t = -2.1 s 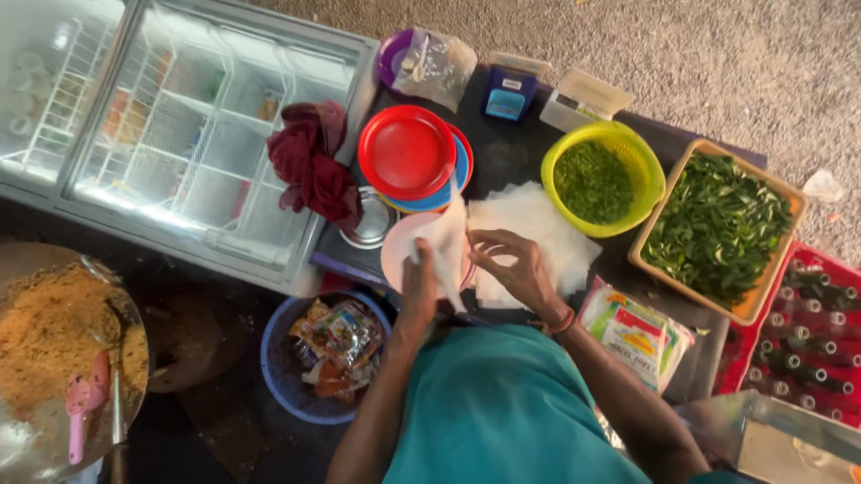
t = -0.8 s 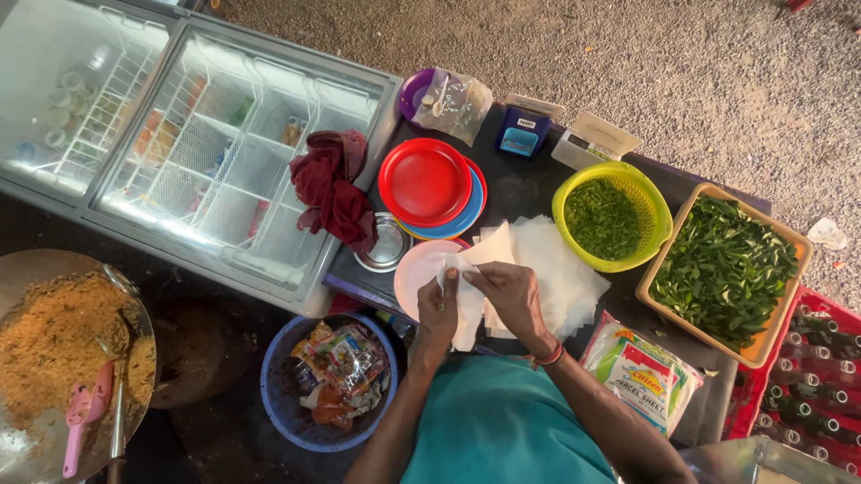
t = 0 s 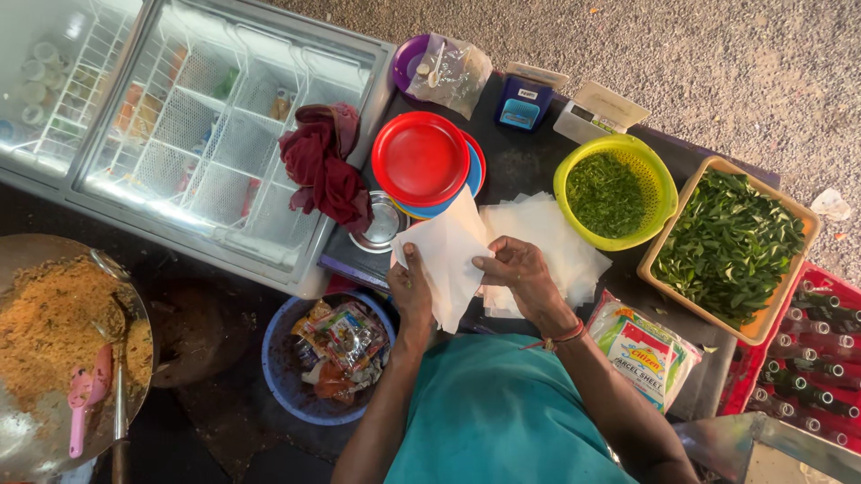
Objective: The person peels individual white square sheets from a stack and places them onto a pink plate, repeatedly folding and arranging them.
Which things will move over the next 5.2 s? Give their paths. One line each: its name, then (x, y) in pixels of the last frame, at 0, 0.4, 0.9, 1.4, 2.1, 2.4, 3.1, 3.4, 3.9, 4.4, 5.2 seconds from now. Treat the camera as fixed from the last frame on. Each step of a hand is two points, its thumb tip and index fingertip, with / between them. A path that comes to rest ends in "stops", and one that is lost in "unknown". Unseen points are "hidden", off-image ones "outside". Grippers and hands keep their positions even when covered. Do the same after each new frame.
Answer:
small stack of white sheets: (445, 255) (459, 258) (467, 263) (378, 253) (461, 255) (468, 268) (400, 264) (450, 257) (474, 233) (474, 251) (489, 276)
white square sheet: hidden hidden hidden (651, 190) (544, 245) hidden hidden hidden hidden hidden hidden
white square sheet: hidden hidden hidden hidden hidden (482, 266) (528, 251) (533, 242) hidden hidden hidden
left hand: (409, 246)/(431, 251) (425, 250)/(453, 259) (455, 257)/(462, 267) (327, 248)/(351, 241) (440, 249)/(454, 256) (444, 254)/(457, 255) (360, 250)/(375, 243) (417, 244)/(434, 270) (425, 260)/(465, 237) (421, 257)/(473, 236) (444, 276)/(465, 251)
right hand: (478, 261)/(482, 256) (471, 264)/(462, 263) (473, 268)/(483, 263) (659, 217)/(673, 220) (482, 280)/(482, 264) (485, 273)/(483, 264) (498, 287)/(507, 270) (498, 257)/(502, 241) (470, 275)/(467, 262) (483, 262)/(478, 253) (489, 268)/(487, 259)

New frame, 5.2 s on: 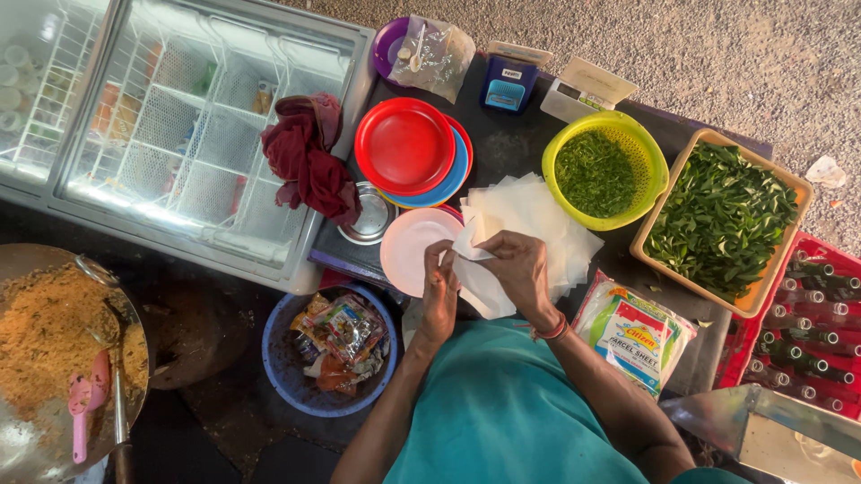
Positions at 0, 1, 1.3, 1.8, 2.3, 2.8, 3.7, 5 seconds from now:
small stack of white sheets: (478, 266) (475, 268) (456, 254) (358, 252) (381, 250) (393, 254) (450, 258) (430, 237)
white square sheet: hidden hidden (490, 246) (568, 177) (511, 239) (510, 239) hidden hidden
left hand: (432, 269)/(452, 241) (436, 282)/(459, 252) (415, 283)/(434, 247) (290, 285)/(332, 238) (323, 277)/(359, 234) (337, 280)/(372, 242) (430, 287)/(450, 251) (428, 286)/(431, 230)
right hand: (477, 258)/(476, 248) (487, 243)/(483, 233) (506, 227)/(516, 224) (561, 247)/(550, 211) (545, 229)/(547, 222) (534, 230)/(556, 218) (458, 263)/(461, 257) (440, 266)/(440, 257)

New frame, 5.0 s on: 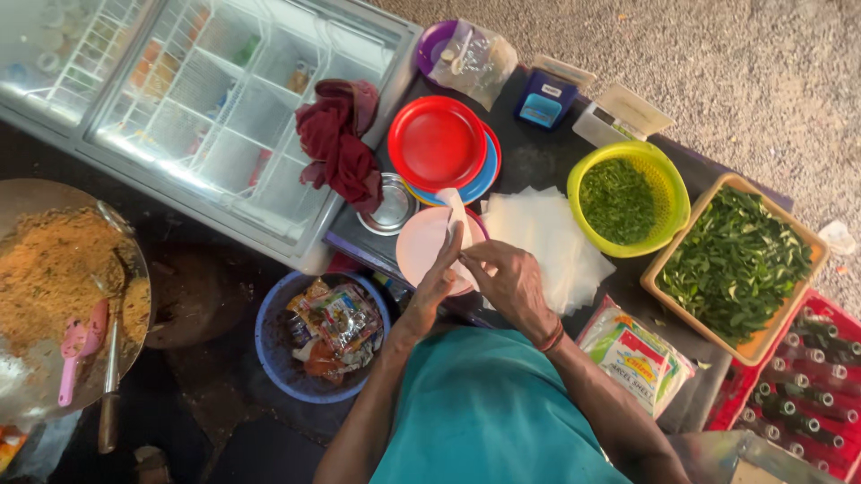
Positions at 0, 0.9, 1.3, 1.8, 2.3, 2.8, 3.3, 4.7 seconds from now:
small stack of white sheets: (459, 231) (401, 234) (423, 227) (531, 246) hidden hidden hidden hidden
parcel sheet packet: (636, 360) (636, 360) (636, 360) (636, 360) (636, 360) (636, 378) (646, 360) (653, 350)
white square sheet: hidden (606, 219) (538, 245) hidden hidden hidden hidden hidden
left hand: (453, 277)/(460, 224) (333, 262)/(349, 256) (352, 248)/(393, 219) (445, 246)/(475, 238) (472, 271)/(471, 247) (604, 381)/(621, 375) (609, 415)/(645, 385) (621, 267)/(612, 277)
right hand: (463, 261)/(464, 252) (618, 225)/(636, 212) (515, 285)/(516, 248) (537, 257)/(546, 237) (593, 277)/(617, 263) (596, 472)/(611, 461) (641, 400)/(659, 403) (694, 327)/(682, 316)

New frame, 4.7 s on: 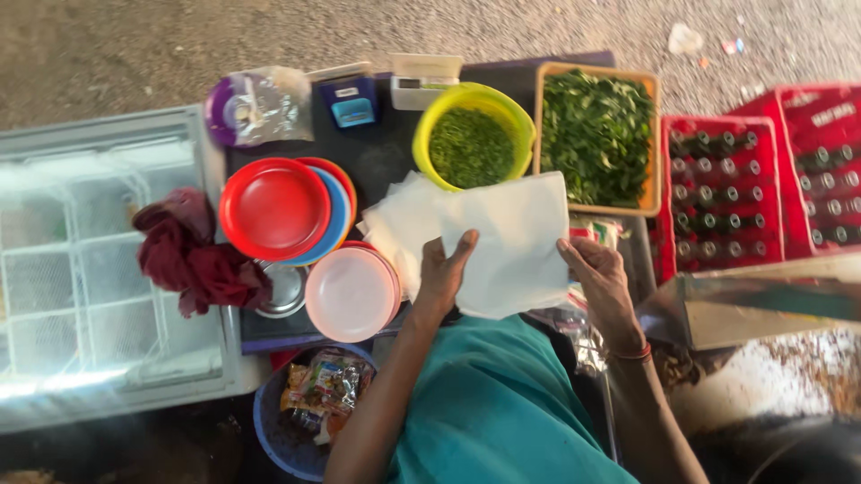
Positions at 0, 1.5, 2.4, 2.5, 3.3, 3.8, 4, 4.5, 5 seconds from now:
thick stack of white sheets: (507, 245) (348, 273) (386, 333) (391, 331) (351, 375) (267, 425) (279, 417) (311, 393) (356, 378)
white square sheet: hidden hidden (372, 230) (387, 223) (415, 248) (429, 229) (422, 248) (422, 248) hidden
left hand: (474, 233)/(480, 242) (279, 313)/(306, 283) (345, 326)/(380, 283) (350, 320)/(385, 282) (309, 381)/(348, 317) (189, 456)/(245, 372) (206, 443)/(257, 365) (246, 418)/(296, 345) (306, 361)/(360, 314)
right hand: (559, 247)/(548, 241) (445, 230)/(446, 216) (394, 274)/(391, 257) (392, 278)/(396, 267) (463, 203)/(456, 197) (428, 271)/(424, 254) (421, 308)/(421, 280) (407, 279)/(405, 228) (414, 260)/(397, 261)

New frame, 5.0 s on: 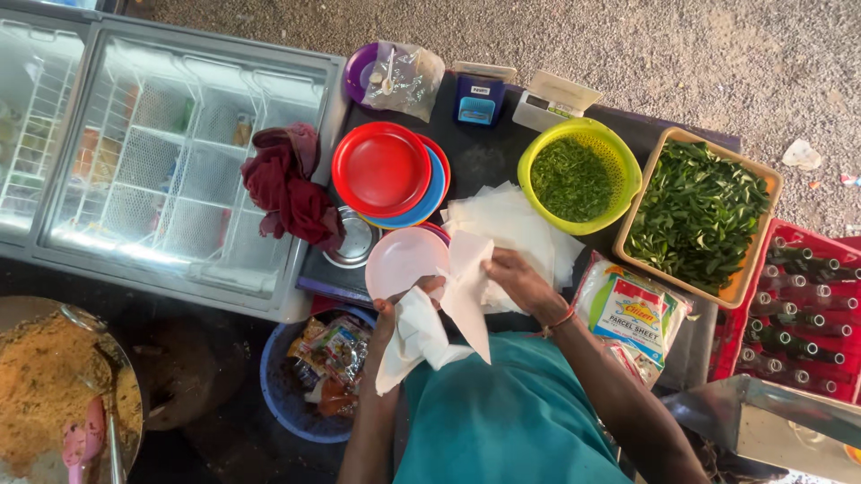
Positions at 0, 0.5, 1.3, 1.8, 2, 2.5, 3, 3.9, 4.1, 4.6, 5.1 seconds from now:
thick stack of white sheets: (414, 336) (387, 313) (436, 258) (439, 274) (447, 266) (364, 274) (389, 262) (429, 285) (440, 264) (429, 268) (378, 264)
white square sheet: (468, 289) (530, 197) (501, 247) hidden hidden hidden hidden hidden hidden hidden hidden
white square sheet: hidden hidden hidden hidden hidden (551, 252) (503, 249) hidden hidden hidden hidden
left hand: (381, 302)/(434, 282) (332, 282)/(372, 262) (395, 283)/(434, 263) (419, 283)/(426, 252) (434, 271)/(446, 298) (297, 292)/(332, 262) (326, 274)/(367, 248) (412, 259)/(420, 235) (422, 256)/(445, 252) (382, 250)/(404, 240) (321, 258)/(349, 240)
right hand: (493, 255)/(472, 250) (529, 256)/(518, 235) (426, 294)/(423, 274) (443, 291)/(445, 281) (445, 293)/(450, 285) (605, 238)/(594, 235) (477, 291)/(480, 258) (429, 287)/(434, 281) (440, 287)/(435, 278) (466, 277)/(464, 261) (548, 269)/(534, 239)

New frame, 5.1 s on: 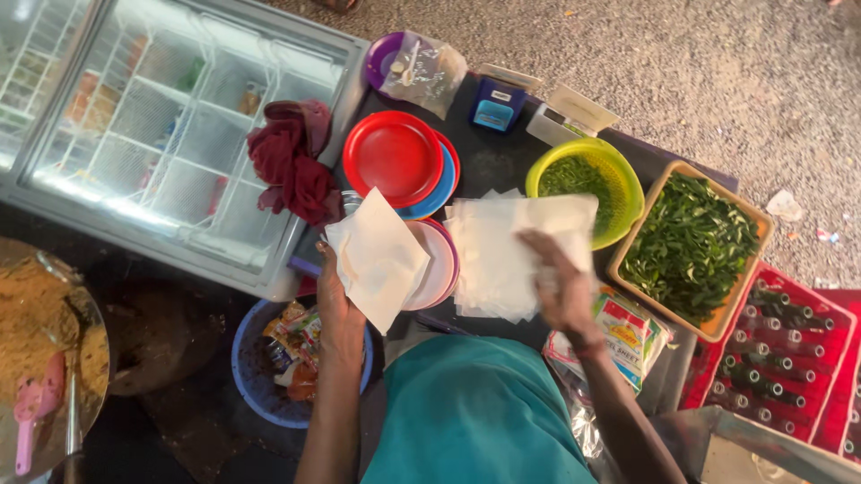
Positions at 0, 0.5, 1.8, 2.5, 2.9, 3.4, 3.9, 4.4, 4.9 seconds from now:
thick stack of white sheets: (378, 258) (423, 260) (338, 276) (442, 323) (353, 288) (384, 344) (384, 306) (384, 284) (442, 264)
white square sheet: (545, 242) (495, 245) hidden hidden hidden hidden hidden hidden hidden
white square sheet: hidden hidden hidden (477, 242) (601, 204) (497, 247) hidden hidden hidden
white square sheet: hidden hidden hidden hidden (362, 240) (412, 252) (569, 188) (500, 250) hidden
left hand: (322, 246)/(351, 231) (399, 250)/(417, 251) (279, 241)/(320, 251) (445, 261)/(479, 276) (280, 263)/(346, 249) (344, 281)/(410, 279) (334, 257)/(387, 235) (314, 271)/(350, 247) (390, 266)/(428, 228)
right hand: (547, 281)/(535, 251) (440, 291)/(441, 259) (517, 255)/(524, 254) (466, 289)/(498, 275) (612, 230)/(617, 231) (472, 289)/(496, 239) (564, 234)/(570, 211) (479, 272)/(491, 239) (433, 291)/(430, 277)

